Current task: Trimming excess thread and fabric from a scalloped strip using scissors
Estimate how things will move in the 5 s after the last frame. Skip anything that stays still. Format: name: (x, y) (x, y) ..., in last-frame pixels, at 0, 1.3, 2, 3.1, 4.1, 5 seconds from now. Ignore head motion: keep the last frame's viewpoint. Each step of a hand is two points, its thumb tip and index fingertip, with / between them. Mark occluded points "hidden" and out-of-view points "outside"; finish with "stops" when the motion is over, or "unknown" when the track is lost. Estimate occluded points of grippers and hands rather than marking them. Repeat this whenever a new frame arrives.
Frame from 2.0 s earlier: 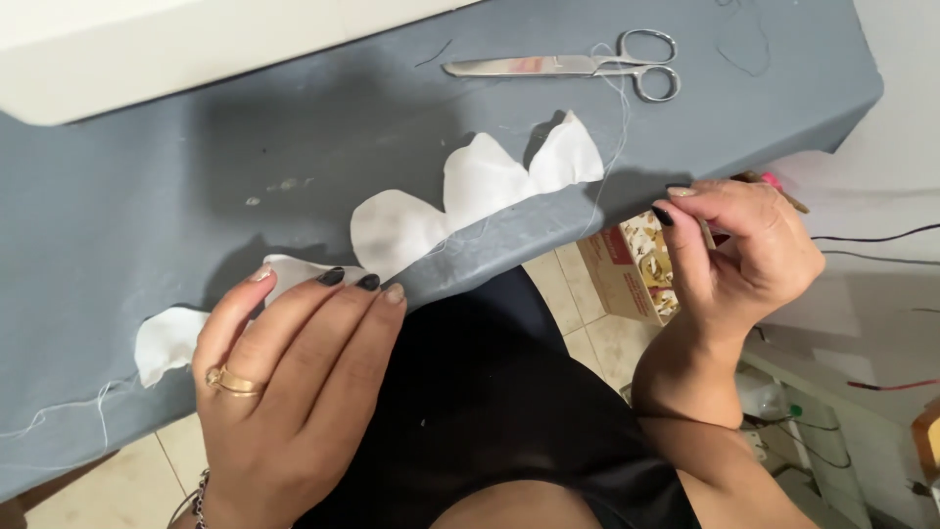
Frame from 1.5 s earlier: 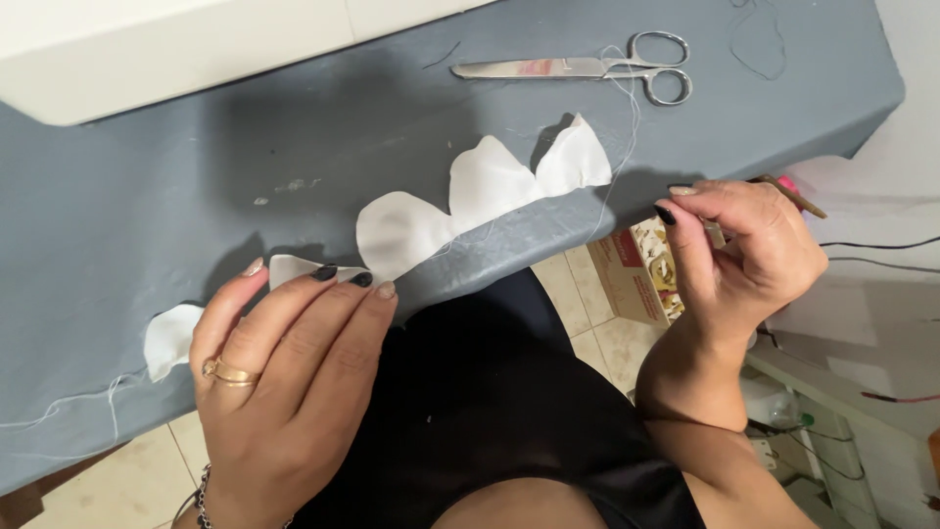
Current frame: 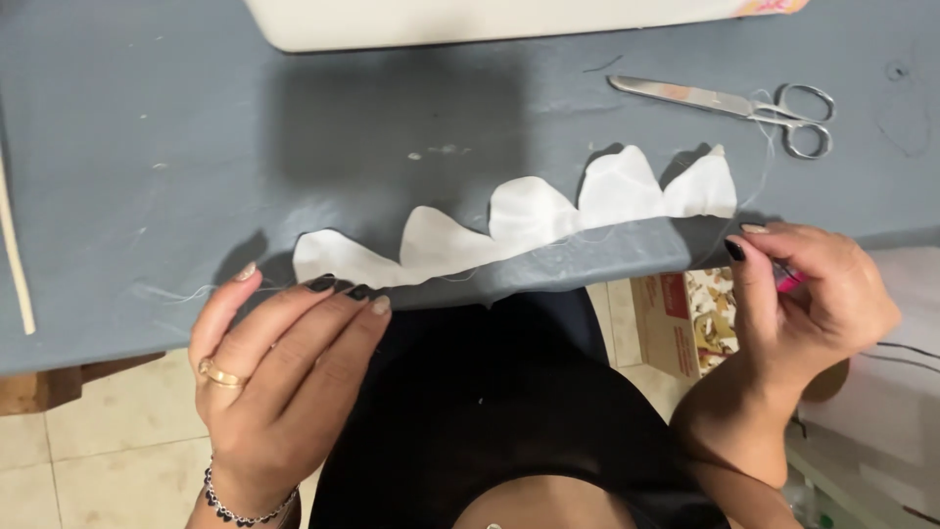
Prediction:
white scalloped fabric strip: (529, 220) (423, 184) (442, 186) (444, 195) (444, 227) (438, 197)
left hand: (361, 299)/(384, 314) (241, 271)/(275, 199) (616, 221)/(638, 216) (630, 241)/(610, 260) (587, 225)/(630, 217) (573, 235)/(580, 249)
right hand: (738, 227)/(757, 237) (658, 284)/(697, 275) (695, 265)/(690, 263) (717, 365)/(701, 363) (663, 238)/(677, 235) (643, 268)/(657, 283)

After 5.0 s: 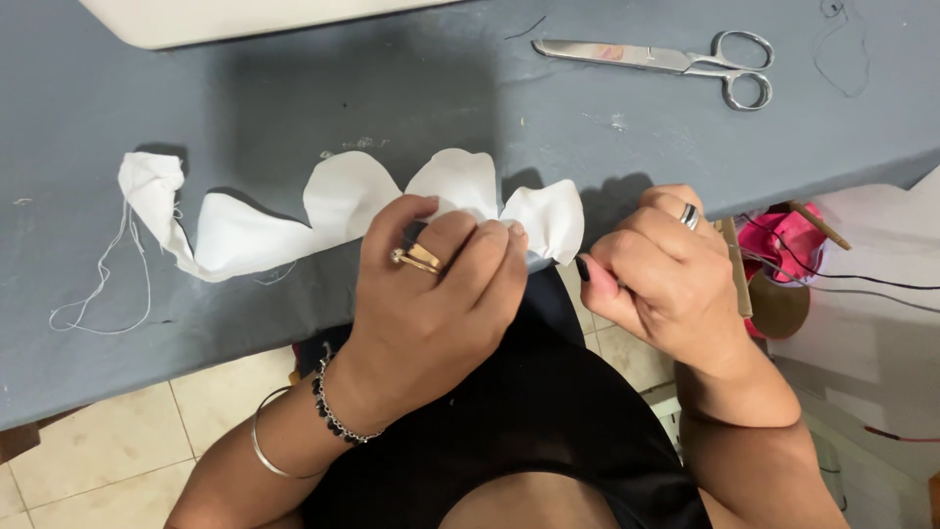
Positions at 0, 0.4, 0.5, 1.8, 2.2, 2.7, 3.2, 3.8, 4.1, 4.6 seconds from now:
white scalloped fabric strip: (352, 203) (365, 195) (360, 199) (406, 196) (427, 192) (386, 237) (408, 210) (398, 211) (418, 218) (418, 218)
left hand: (503, 229)/(513, 244) (442, 233)/(455, 215) (416, 241)/(440, 224) (56, 345)/(166, 316) (140, 327)/(171, 331) (59, 339)/(103, 328) (119, 374)/(156, 356) (128, 400)/(162, 379) outside outside
right hand: (587, 251)/(604, 264) (615, 220)/(626, 238) (613, 215)/(627, 235) (651, 138)/(673, 137) (665, 133)/(678, 134) (687, 147)/(698, 101) (269, 402)/(195, 284) (316, 417)/(262, 342) (628, 198)/(655, 175) (569, 198)/(605, 193)

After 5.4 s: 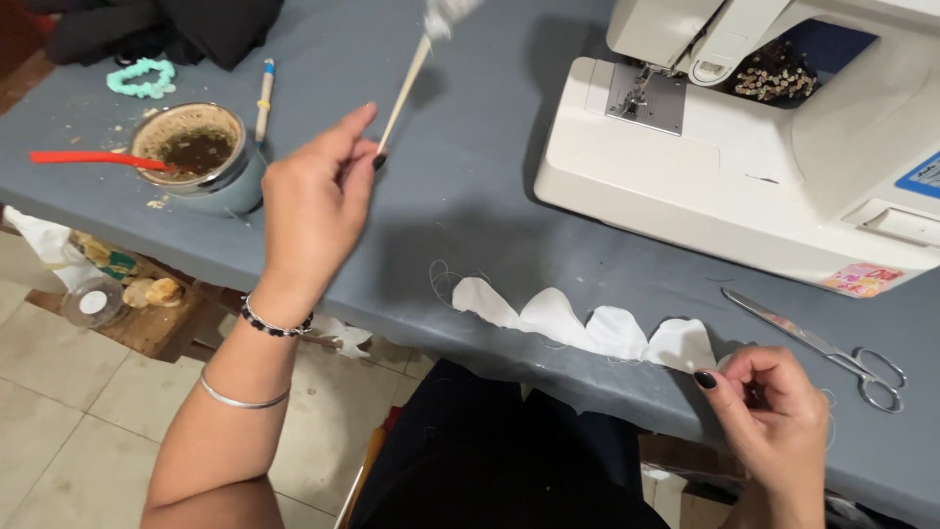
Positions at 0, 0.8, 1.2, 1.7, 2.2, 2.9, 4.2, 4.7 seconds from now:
wooden stick with white fabric flower: (416, 66) (378, 46) (402, 14) outside (414, 41) (392, 73) hidden hidden
grey-green mate cup with red straw: (200, 159) (200, 159) (200, 159) (200, 159) (200, 159) (205, 157) (563, 406) (638, 459)
left hand: (365, 158)/(371, 111) (403, 107)/(389, 75) (418, 78)/(403, 66) (384, 47)/(396, 47) (395, 87)/(405, 63) (219, 199)/(93, 121) (594, 501)/(511, 277) outside/(600, 332)
right hand: (709, 375)/(731, 383) (709, 376)/(728, 384) (711, 376)/(731, 385) (712, 377)/(728, 385) (707, 379)/(729, 389) (713, 375)/(735, 373) outside/(598, 415) outside

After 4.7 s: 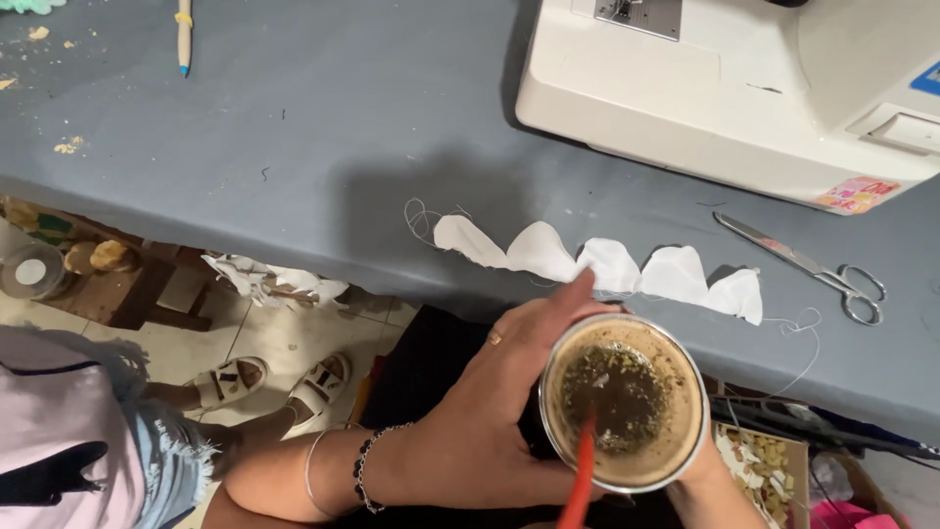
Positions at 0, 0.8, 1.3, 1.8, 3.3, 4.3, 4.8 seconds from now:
grey-green mate cup with red straw: (623, 403) (601, 410) (523, 362) (514, 343) (509, 343) (201, 139) (67, 50)
left hand: (612, 485)/(584, 278) (569, 498)/(538, 273) (540, 458)/(465, 261) (539, 437)/(431, 239) (538, 434)/(428, 246) unknown
right hand: outside/(511, 496) (594, 436)/(636, 367) (719, 327)/(719, 318) (691, 325)/(693, 316) (685, 328)/(686, 316) (691, 328)/(695, 314) (684, 326)/(689, 320)

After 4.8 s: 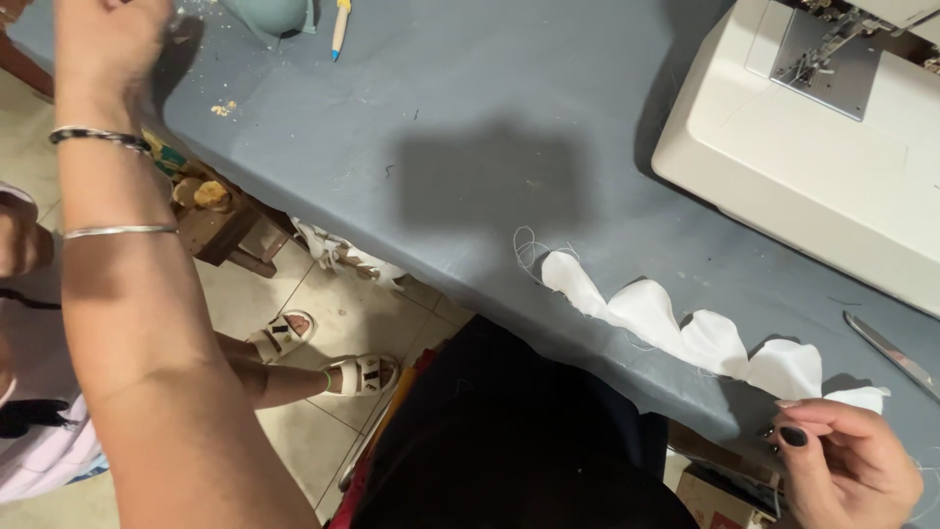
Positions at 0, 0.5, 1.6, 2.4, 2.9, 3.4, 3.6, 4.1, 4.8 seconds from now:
grey-green mate cup with red straw: (269, 13) (269, 13) (269, 13) outside outside (424, 171) (542, 389) (625, 459) (614, 453)
right hand: (788, 415)/(793, 409) (788, 422)/(795, 414) (772, 422)/(778, 407) (770, 424)/(778, 408) (761, 419)/(765, 404) (759, 418)/(766, 404) (755, 419)/(761, 406) (759, 418)/(768, 405) (764, 420)/(774, 408)

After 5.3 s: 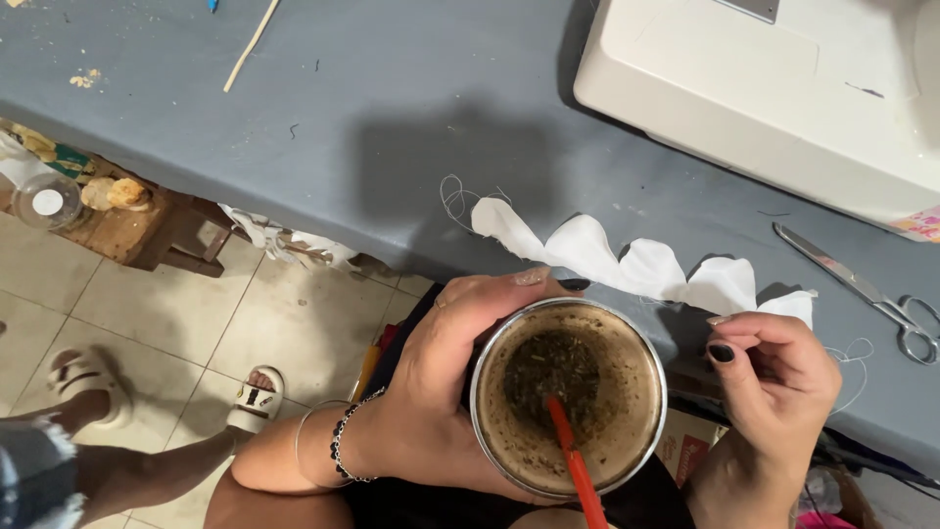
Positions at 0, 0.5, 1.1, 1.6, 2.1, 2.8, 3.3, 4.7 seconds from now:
wooden stick with white fabric flower: (264, 23) (264, 23) (264, 23) (264, 23) (264, 23) (264, 23) (264, 23) outside
grey-green mate cup with red straw: (568, 398) (548, 381) (50, 67) outside outside outside outside hidden
beige pen with blue ends: (213, 6) (213, 6) (213, 6) (213, 6) (213, 6) outside outside outside
left hand: (566, 498)/(530, 287) (553, 479)/(508, 265) (106, 104)/outside outside outside outside outside outside
right hand: (721, 342)/(729, 328) (720, 339)/(728, 324) (722, 336)/(726, 327) (714, 321)/(716, 314) (711, 340)/(713, 322) (729, 348)/(730, 332) (722, 347)/(725, 337) (705, 370)/(704, 357)

